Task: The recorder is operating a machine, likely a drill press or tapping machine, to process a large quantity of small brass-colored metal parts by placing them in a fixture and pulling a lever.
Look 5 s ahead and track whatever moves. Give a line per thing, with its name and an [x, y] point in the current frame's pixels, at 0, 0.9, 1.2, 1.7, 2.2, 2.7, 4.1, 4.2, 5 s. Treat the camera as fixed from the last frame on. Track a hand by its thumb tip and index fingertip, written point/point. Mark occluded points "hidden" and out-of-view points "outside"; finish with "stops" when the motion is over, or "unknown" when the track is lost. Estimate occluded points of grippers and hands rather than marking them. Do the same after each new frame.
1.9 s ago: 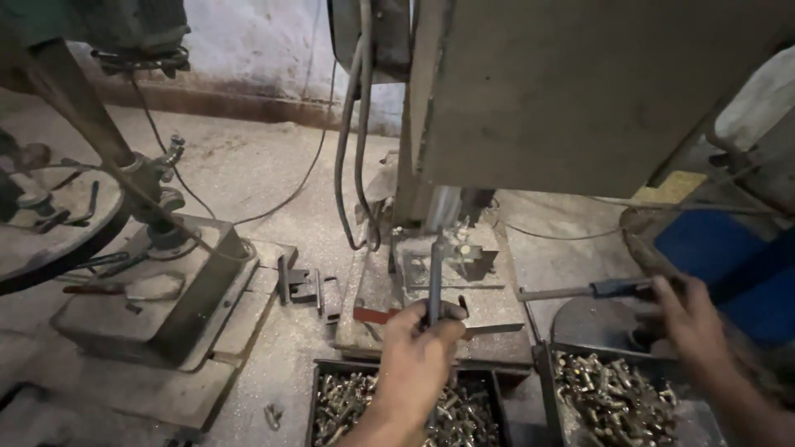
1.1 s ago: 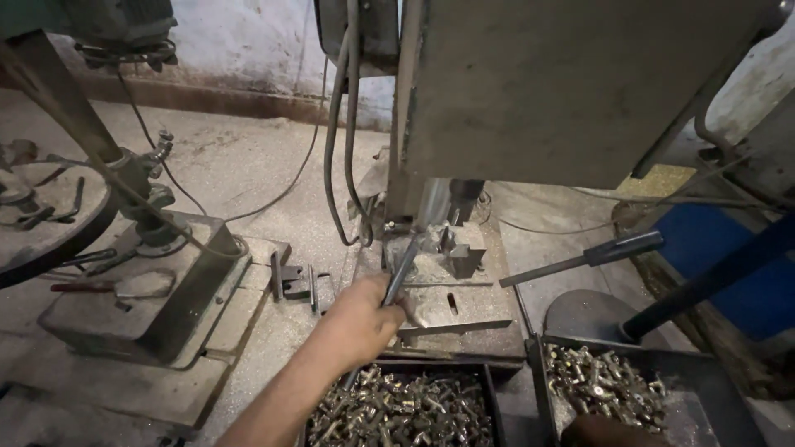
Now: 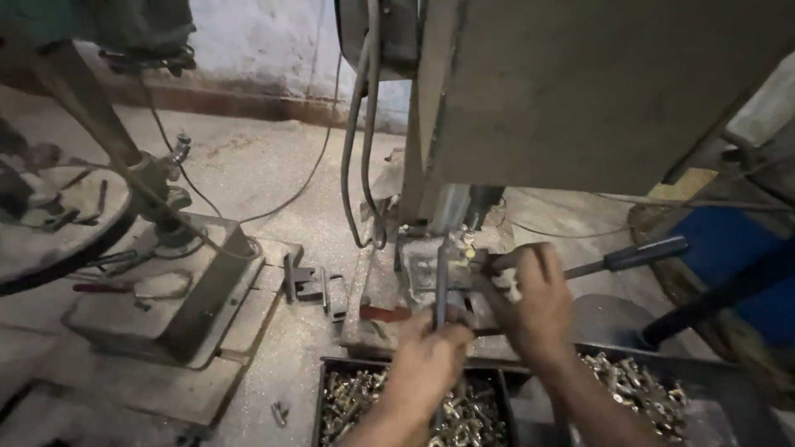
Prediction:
steel clamp lever rod: [440, 310] [441, 307] [440, 307] [419, 307] [407, 303] [406, 304] [439, 310] [441, 310] [404, 304]
feed lever with dark grip: [609, 263] [592, 306] [606, 291] [615, 267] [615, 267] [615, 267] [593, 305] [605, 299] [614, 262]
left hand: [460, 336]/[456, 320] [466, 329]/[463, 320] [466, 330]/[465, 326] [429, 334]/[434, 331] [413, 322]/[423, 319] [418, 326]/[423, 320] [465, 331]/[468, 327] [467, 333]/[471, 330] [412, 325]/[419, 322]
right hand: [488, 277]/[514, 264] [623, 290]/[626, 293] [665, 294]/[668, 300] [588, 440]/[578, 427] [590, 432]/[592, 427] [472, 295]/[477, 285] [625, 291]/[628, 295] [655, 284]/[653, 288] unknown

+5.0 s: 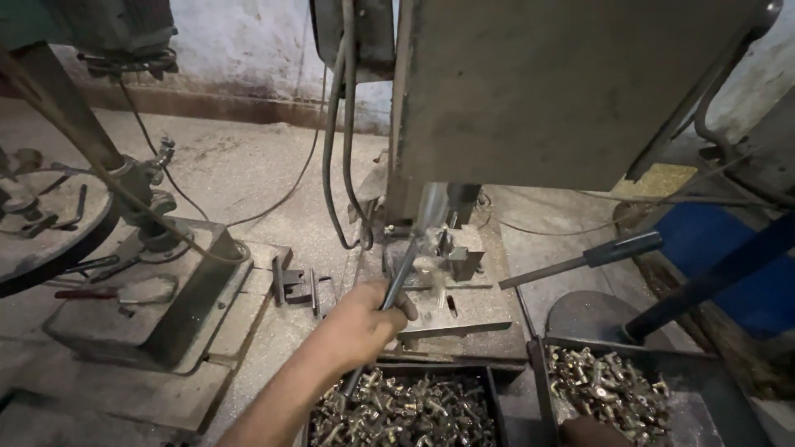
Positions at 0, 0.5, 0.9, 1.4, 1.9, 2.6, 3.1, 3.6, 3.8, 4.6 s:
steel clamp lever rod: [389, 300] [392, 298] [423, 298] [429, 303] [425, 303] [404, 298] [393, 296] [393, 298] [393, 302] [425, 306]
feed lever with dark grip: [586, 258] [586, 258] [586, 258] [593, 282] [581, 299] [591, 260] stops
small brass fitting: hidden [475, 277] [448, 239] [454, 309] stops
small brass fitting: hidden hidden hidden hidden hidden hidden hidden [472, 282] [445, 249] [456, 244]
left hand: [396, 320]/[403, 317] [397, 317]/[404, 315] [441, 330]/[445, 319] [453, 329]/[460, 323] [450, 328]/[454, 323] [414, 321]/[420, 320] [400, 317]/[407, 313] [400, 318]/[407, 318] [401, 320]/[409, 319] [449, 328]/[455, 323]

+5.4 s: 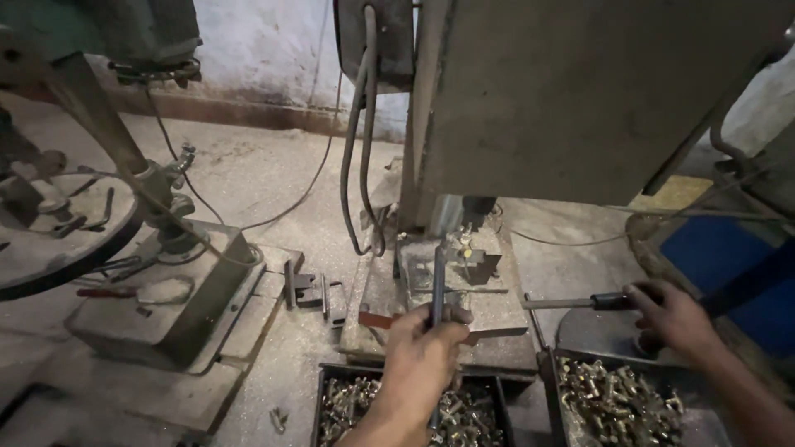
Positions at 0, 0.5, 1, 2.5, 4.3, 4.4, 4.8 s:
steel clamp lever rod: [437, 310] [437, 321] [395, 301] [430, 322] [392, 306] [394, 308] [403, 311]
feed lever with dark grip: [594, 302] [612, 273] [612, 273] [589, 294] [595, 275] stops
left hand: [463, 331]/[468, 324] [450, 342]/[459, 340] [403, 326]/[418, 324] [454, 338]/[451, 334] [403, 325]/[413, 308] [408, 326]/[412, 307] [415, 333]/[431, 310]

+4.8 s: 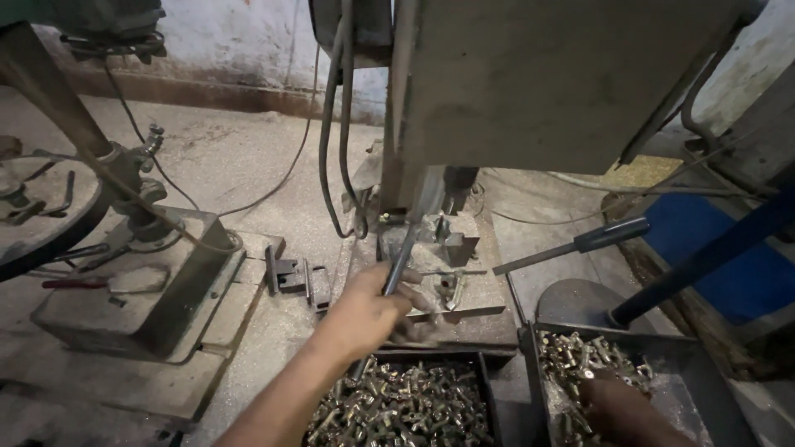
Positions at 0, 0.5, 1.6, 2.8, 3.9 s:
steel clamp lever rod: [391, 284] [388, 284] [416, 289] [390, 286] [381, 280]
feed lever with dark grip: [576, 245] [576, 245] [571, 266] [578, 244] [578, 244]
small brass fitting: hidden [513, 314] [444, 230] [444, 230] hidden
left hand: [404, 306]/[419, 283] [391, 308]/[412, 285] [436, 312]/[441, 304] [401, 304]/[409, 307] [389, 299]/[398, 299]
right hand: [588, 404]/[586, 402] [518, 331]/[515, 307] [602, 248]/[612, 255] unknown

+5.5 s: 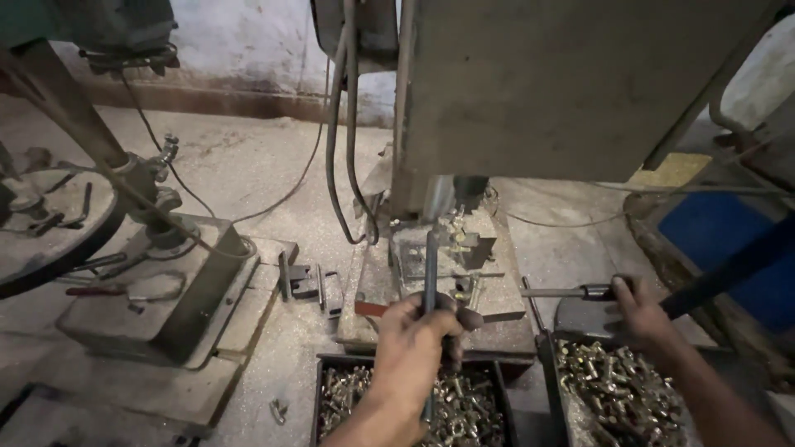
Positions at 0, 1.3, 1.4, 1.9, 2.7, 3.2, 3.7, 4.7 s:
steel clamp lever rod: [430, 299] [396, 295] [397, 294] [403, 294] [432, 302] [432, 301] [434, 303] [396, 291]
feed lever with dark grip: [585, 293] [593, 251] [593, 251] [593, 251] [599, 272] [585, 293] [607, 257] [607, 257]
small brass fitting: hidden hidden hidden [461, 264] [462, 235] [462, 235] [462, 235] [438, 303]
left hand: [454, 327]/[455, 314] [406, 314]/[416, 313] [408, 314]/[417, 313] [411, 315]/[418, 314] [453, 328]/[462, 323] [453, 322]/[455, 312] [451, 321]/[456, 318] [409, 310]/[424, 296]

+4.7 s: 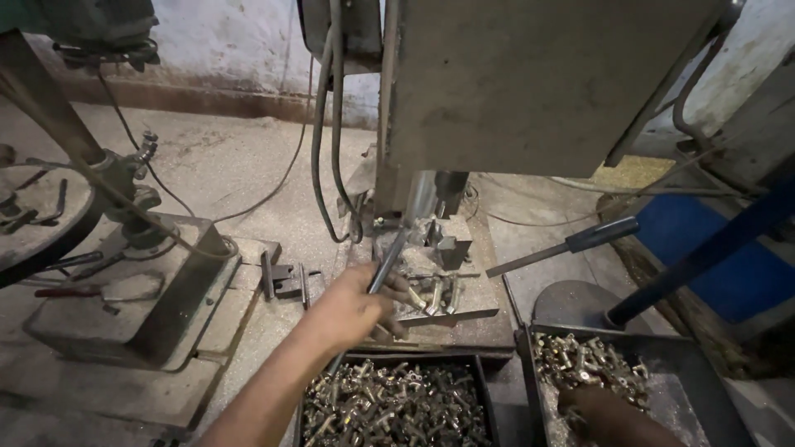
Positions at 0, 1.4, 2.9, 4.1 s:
steel clamp lever rod: [374, 287] [403, 295] [408, 300] [401, 299]
left hand: [387, 305]/[401, 291] [425, 315]/[433, 311] [431, 318]/[438, 322] [420, 314]/[425, 311]
right hand: [572, 415]/[570, 412] [587, 230]/[608, 228] unknown

